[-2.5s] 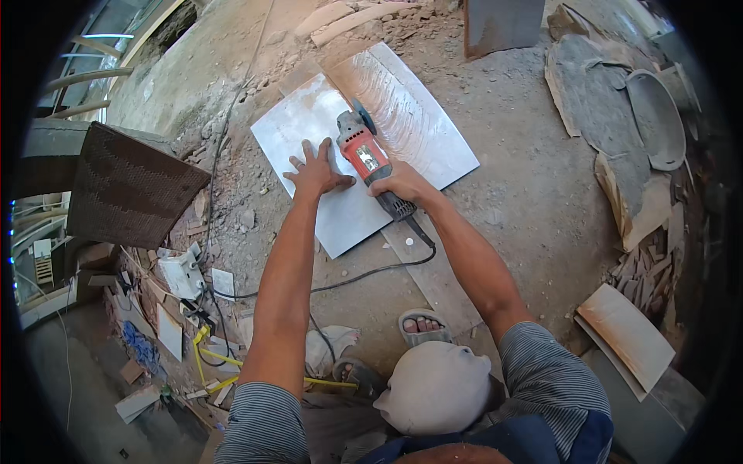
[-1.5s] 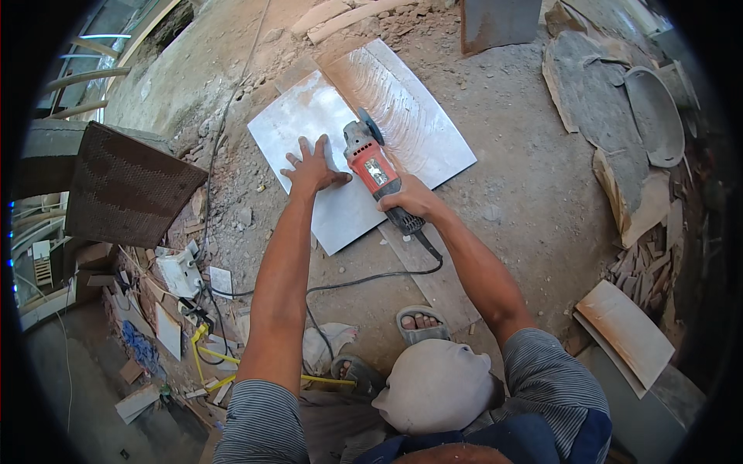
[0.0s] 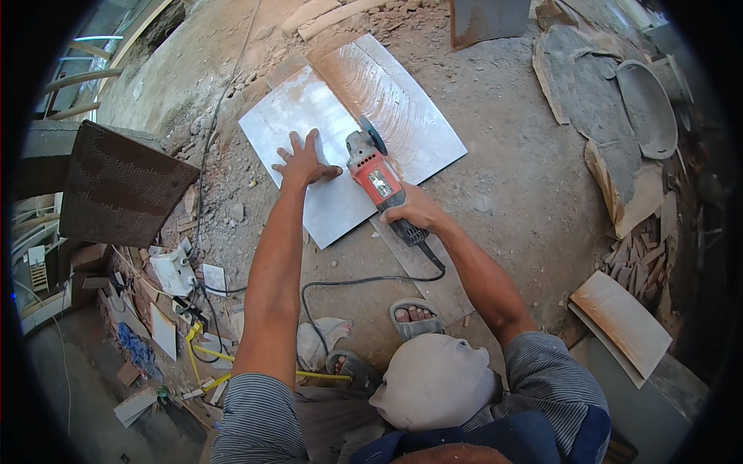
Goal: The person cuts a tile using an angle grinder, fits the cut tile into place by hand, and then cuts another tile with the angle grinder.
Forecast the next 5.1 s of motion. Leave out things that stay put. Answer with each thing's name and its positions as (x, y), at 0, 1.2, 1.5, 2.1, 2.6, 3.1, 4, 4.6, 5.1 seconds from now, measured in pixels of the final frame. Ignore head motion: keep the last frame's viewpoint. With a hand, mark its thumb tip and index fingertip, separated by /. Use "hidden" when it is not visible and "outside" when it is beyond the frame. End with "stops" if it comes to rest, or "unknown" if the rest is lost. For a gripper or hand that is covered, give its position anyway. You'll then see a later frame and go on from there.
red angle grinder: (378, 181) (456, 178) (430, 186) (379, 180) (376, 182) (379, 183) (383, 186) (392, 201) (394, 203)
large white glossy tile: (306, 148) (310, 157) (302, 161) (306, 163) (303, 166) stops
right hand: (386, 219)/(389, 199) (452, 224)/(448, 197) (433, 226)/(431, 199) (387, 220)/(390, 193) (384, 221)/(388, 196) (387, 220)/(389, 198) (389, 223)/(390, 201) (400, 239)/(401, 214) (402, 243)/(403, 217)

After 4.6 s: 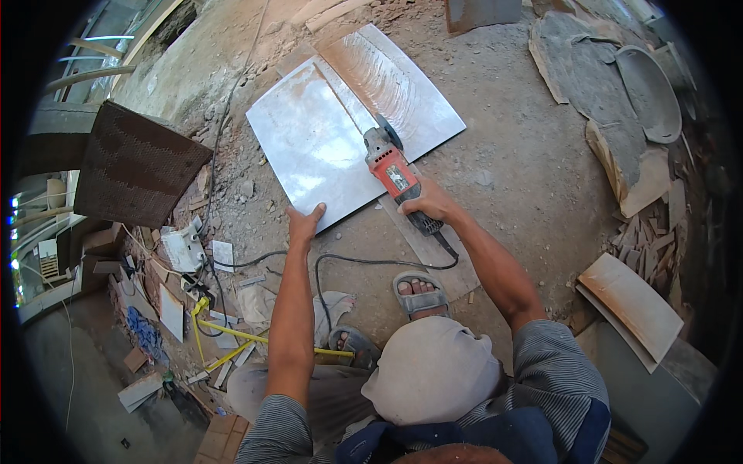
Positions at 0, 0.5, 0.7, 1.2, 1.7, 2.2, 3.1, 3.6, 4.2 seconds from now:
red angle grinder: (395, 174) (396, 176) (398, 177) (402, 181) (403, 183) (400, 178) (414, 194) stops
right hand: (402, 210)/(404, 188) (404, 213)/(406, 191) (405, 214)/(407, 192) (409, 217)/(411, 197) (410, 219)/(411, 200) (406, 215)/(407, 197) (420, 230)/(420, 207) stops

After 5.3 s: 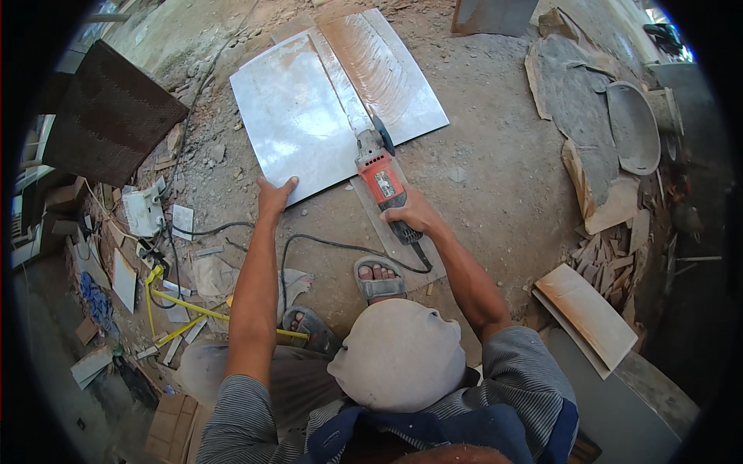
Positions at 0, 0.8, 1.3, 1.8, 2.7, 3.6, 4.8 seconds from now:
red angle grinder: (382, 181) (372, 165) (387, 178) (387, 181) (389, 190) (386, 168) (491, 183)
large white glossy tile: (296, 118) (292, 114) (294, 116) (293, 115) (293, 116) (273, 135) (285, 125)
left hand: (296, 179)/(267, 177) (293, 178)/(261, 174) (293, 178)/(258, 173) (294, 179)/(257, 174) (294, 178)/(259, 174) (371, 139)/(412, 147) (284, 173)/(277, 175)
right hand: (386, 217)/(389, 195) (368, 204)/(374, 179) (384, 216)/(389, 195) (383, 219)/(388, 196) (386, 227)/(389, 206) (394, 208)/(388, 185) (472, 202)/(504, 201)

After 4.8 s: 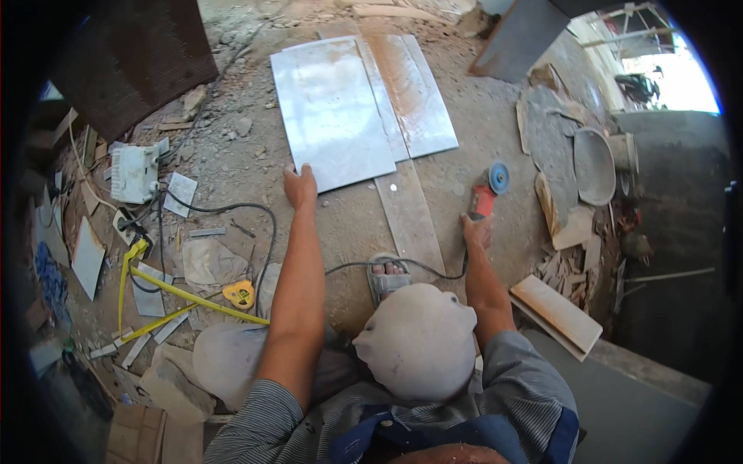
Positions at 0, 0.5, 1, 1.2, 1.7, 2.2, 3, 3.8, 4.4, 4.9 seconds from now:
large white glossy tile: (331, 114) (327, 110) (333, 102) (335, 103) (348, 74) (420, 123) outside (333, 446) (333, 441) (325, 450)
left hand: (304, 163)/(290, 165) (309, 155)/(302, 161) (324, 144)/(311, 144) (326, 142)/(311, 142) (332, 100)/(320, 115) (352, 230)/(377, 231) (383, 431)/(377, 401) (387, 450)/(389, 439) (384, 445)/(387, 434) (389, 461)/(397, 445)
right hand: (464, 216)/(489, 217) (468, 221)/(496, 213) (429, 199)/(446, 180) (397, 172)/(404, 172) (396, 106)/(389, 104) (595, 172)/(545, 118) outside/(306, 446) (319, 436)/(313, 419) (317, 418)/(306, 399) (320, 421)/(316, 411)

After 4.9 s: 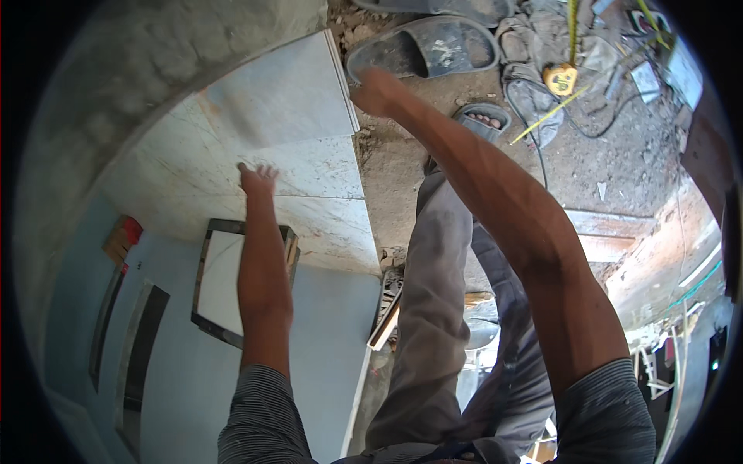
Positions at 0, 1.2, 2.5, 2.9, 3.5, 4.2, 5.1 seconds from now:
narrow dusty white tile piece: (606, 248) (606, 248) (573, 240) (597, 318) (456, 391) (421, 340) (419, 354)
right hand: (352, 94)/(359, 84) (432, 395)/(428, 394) (543, 233)/(542, 229) (581, 300)/(581, 296) (407, 374)/(403, 365) (384, 332)/(378, 329) (383, 345)/(379, 326)

